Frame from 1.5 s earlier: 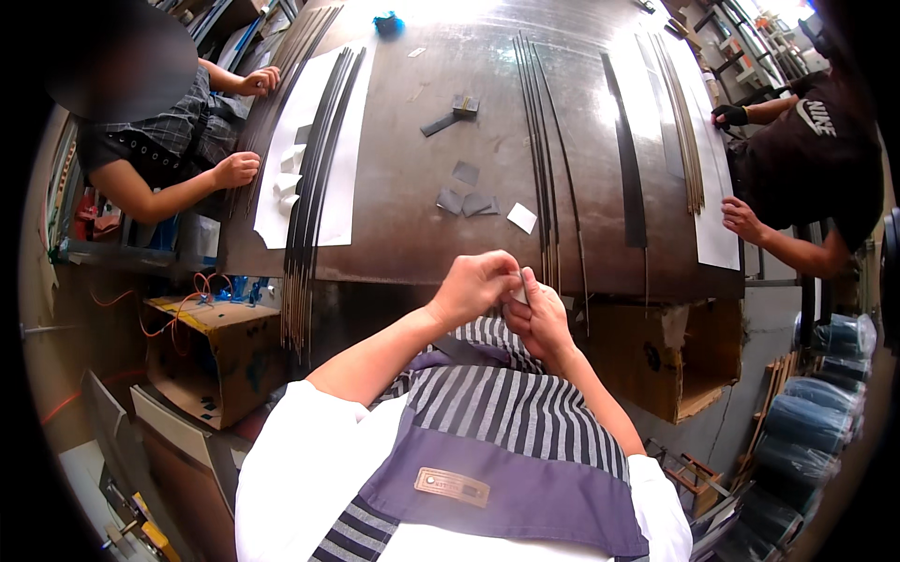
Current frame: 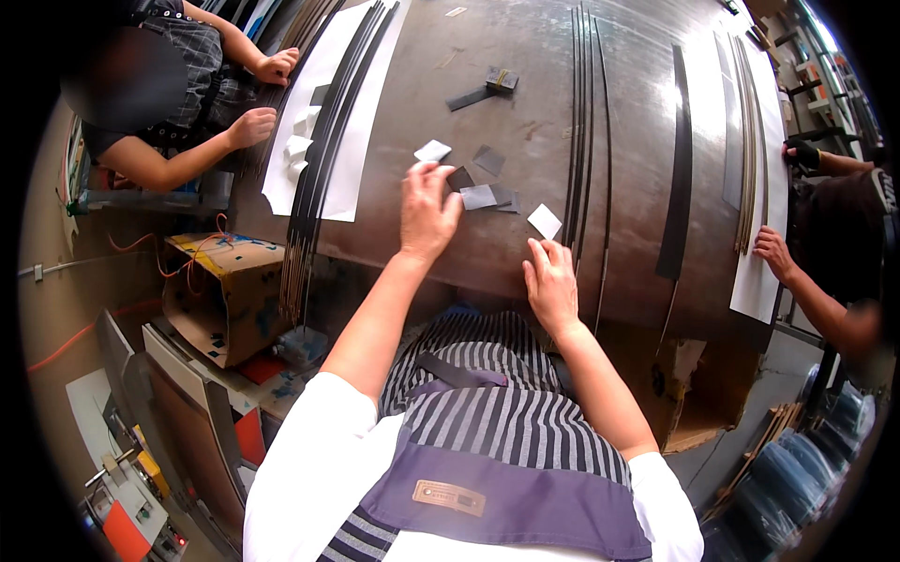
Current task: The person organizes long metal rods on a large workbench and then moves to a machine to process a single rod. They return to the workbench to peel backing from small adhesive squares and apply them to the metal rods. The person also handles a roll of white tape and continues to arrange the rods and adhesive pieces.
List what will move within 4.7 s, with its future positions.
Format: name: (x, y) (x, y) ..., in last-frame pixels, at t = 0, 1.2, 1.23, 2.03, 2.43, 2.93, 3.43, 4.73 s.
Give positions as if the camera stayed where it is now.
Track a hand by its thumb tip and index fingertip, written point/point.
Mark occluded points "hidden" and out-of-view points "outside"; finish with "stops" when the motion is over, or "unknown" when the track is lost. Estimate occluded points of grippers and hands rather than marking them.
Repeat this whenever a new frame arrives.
dark gray adhesive square: (499, 201) (510, 237) (511, 238) (512, 279) (510, 289) (506, 303) (507, 275) (502, 271)
left hand: (451, 197)/(446, 169) (499, 245)/(500, 227) (499, 245)/(501, 227) (505, 283)/(505, 283) (514, 307)/(509, 291) (497, 295)/(508, 290) (487, 261)/(494, 259) (485, 244)/(487, 243)
right hand: (526, 264)/(534, 243) (526, 253)/(527, 228) (524, 249)/(525, 225) (522, 272)/(525, 275) (556, 249)/(560, 252) (517, 282)/(492, 277) (525, 264)/(506, 265) (519, 259)/(501, 252)

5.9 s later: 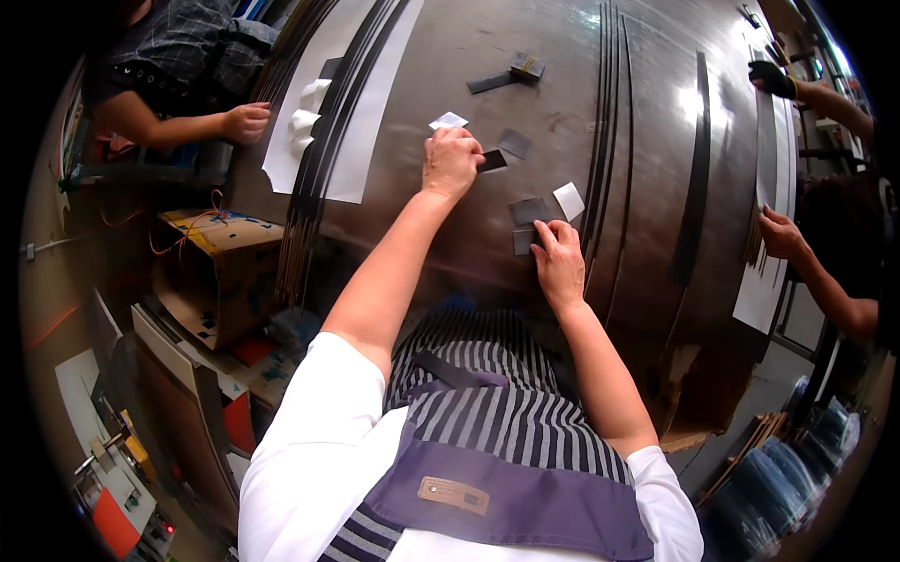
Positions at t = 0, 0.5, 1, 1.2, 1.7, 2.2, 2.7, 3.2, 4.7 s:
dark gray adhesive square: (491, 160) (474, 147) stops
dark gray adhesive square: (525, 242) (533, 240) (559, 276) (595, 287) (642, 306) (620, 318) (478, 170) stops
dark gray adhesive square: hidden hidden (531, 239) (531, 239) (531, 239) (531, 239) (528, 239) (547, 270) (579, 305)
left hand: (480, 157)/(477, 155) (482, 180)/(479, 162) (543, 279)/(541, 285) (566, 304)/(563, 298) (600, 310)/(604, 296) (596, 304)/(602, 304) (509, 244)/(520, 224) (542, 275)/(539, 256) (573, 298)/(574, 287)
right hand: (536, 248)/(537, 227) (539, 247)/(542, 241) (560, 272)/(555, 277) (585, 283)/(587, 286) (628, 288)/(615, 277) (617, 304)/(594, 294) (588, 328)/(599, 334) (577, 301)/(585, 284) (593, 291)/(562, 286)

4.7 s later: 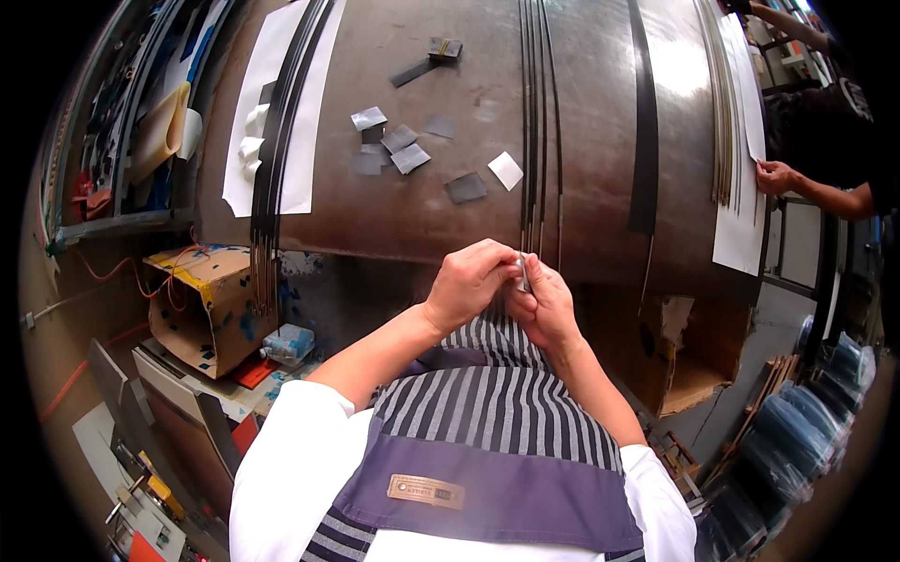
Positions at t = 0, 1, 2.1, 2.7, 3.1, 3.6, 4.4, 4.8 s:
dark gray adhesive square: (523, 271) (522, 248) (520, 282) (527, 278) (531, 275) (516, 267) (505, 269) (406, 149)
left hand: (514, 264)/(513, 254) (457, 201)/(445, 200) (513, 275)/(515, 272) (406, 191)/(403, 163) (527, 265)/(527, 261) (477, 240)/(487, 232) (498, 261)/(506, 255) (431, 195)/(431, 173)
right hand: (536, 254)/(504, 255) (541, 235)/(534, 245) (529, 262)/(509, 280) (603, 240)/(612, 248) (541, 252)/(513, 243) (531, 252)/(505, 258) (517, 246)/(491, 258) (500, 258)/(501, 243)

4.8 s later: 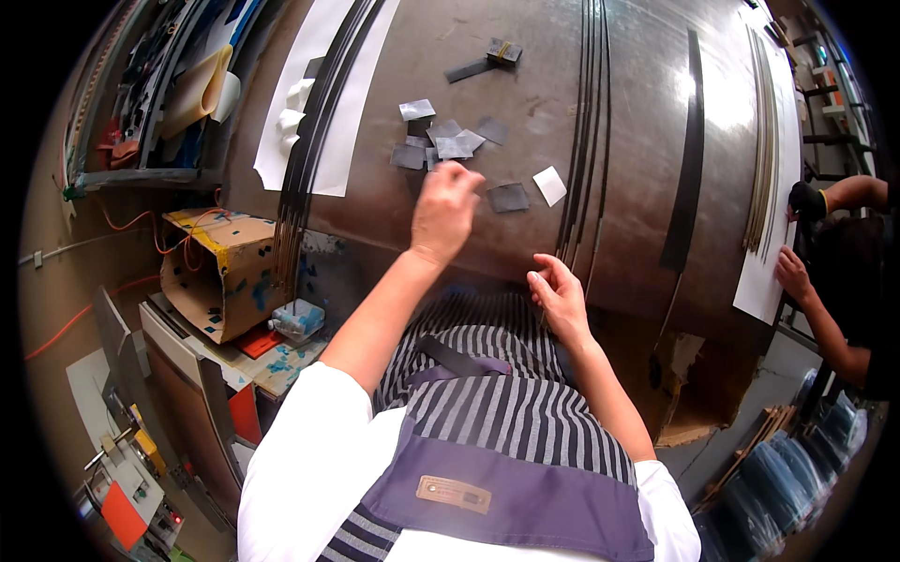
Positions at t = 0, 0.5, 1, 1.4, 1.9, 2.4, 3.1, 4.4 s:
dark gray adhesive square: (508, 197) (513, 204) (554, 274) (556, 282) (560, 294) (461, 154) hidden hidden
left hand: (471, 199)/(475, 176) (508, 220)/(503, 195) (550, 281)/(547, 280) (548, 295)/(548, 281) (555, 285)/(559, 286) (448, 174)/(447, 149) (501, 204)/(498, 191) (562, 298)/(557, 282)
right hand: (531, 273)/(533, 257) (544, 268)/(549, 253) (567, 263)/(567, 268) (633, 265)/(636, 266) (573, 276)/(542, 262) (567, 269)/(560, 258) (550, 281)/(552, 269) (607, 269)/(614, 277)

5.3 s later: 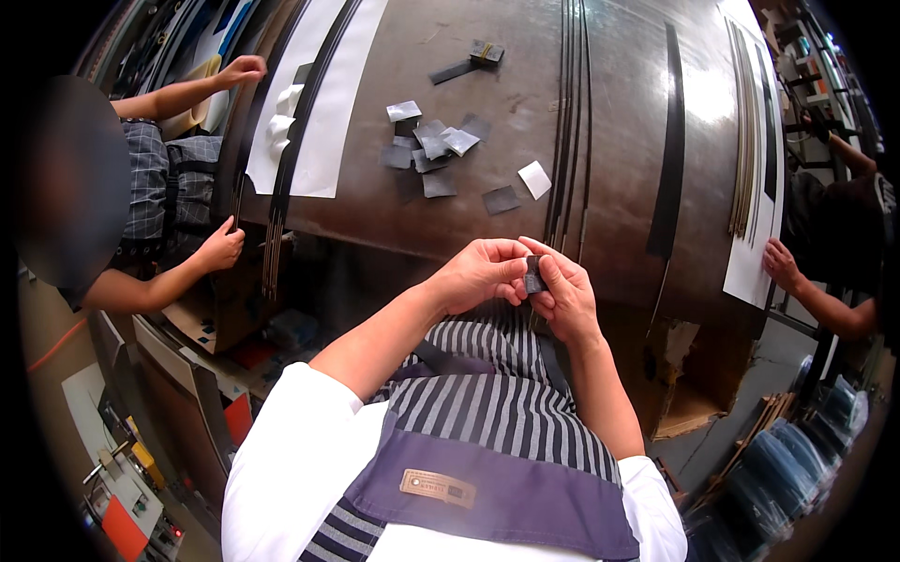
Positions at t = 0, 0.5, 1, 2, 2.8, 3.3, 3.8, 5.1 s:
dark gray adhesive square: (534, 274) (526, 264) (580, 272) hidden hidden hidden hidden hidden
dark gray adhesive square: (501, 200) (501, 200) (501, 200) (501, 200) hidden hidden (550, 255) hidden
left hand: (524, 260)/(534, 264) (500, 242)/(509, 238) (491, 249)/(495, 237) (422, 154)/(419, 133) (530, 210)/(529, 186) (532, 286)/(525, 244) (536, 270)/(539, 260) (436, 168)/(403, 121)
right hand: (547, 256)/(522, 241) (548, 256)/(536, 255) (592, 264)/(589, 264) (499, 281)/(504, 268) (546, 255)/(559, 236) (567, 249)/(570, 257) (564, 239)/(551, 233) (539, 282)/(539, 268)

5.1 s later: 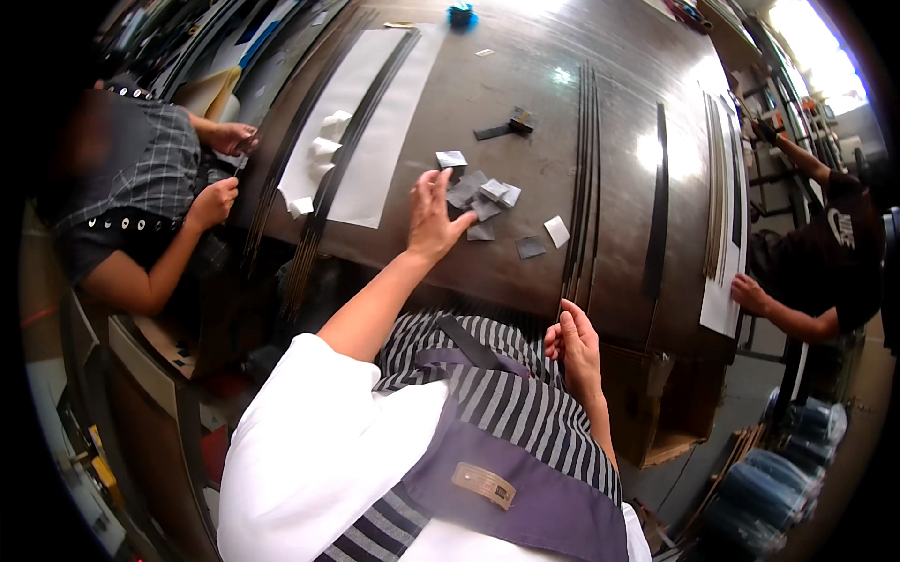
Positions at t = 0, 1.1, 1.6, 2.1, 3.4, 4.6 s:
metal rod with black strip: (661, 207) (661, 207) (661, 207) (661, 207) (661, 207) (605, 181)
dark gray adhesive square: (530, 247) (524, 243) (543, 290) hidden (559, 322) hidden
left hand: (473, 215)/(450, 169) (517, 254)/(515, 235) (541, 301)/(537, 275) (548, 331)/(546, 310) (563, 313)/(557, 318) (555, 297)/(559, 299)
right hand: (565, 314)/(559, 303) (546, 301)/(548, 292) (546, 286)/(548, 289) (618, 294)/(623, 299) (564, 306)/(536, 308) (533, 352)/(521, 347)

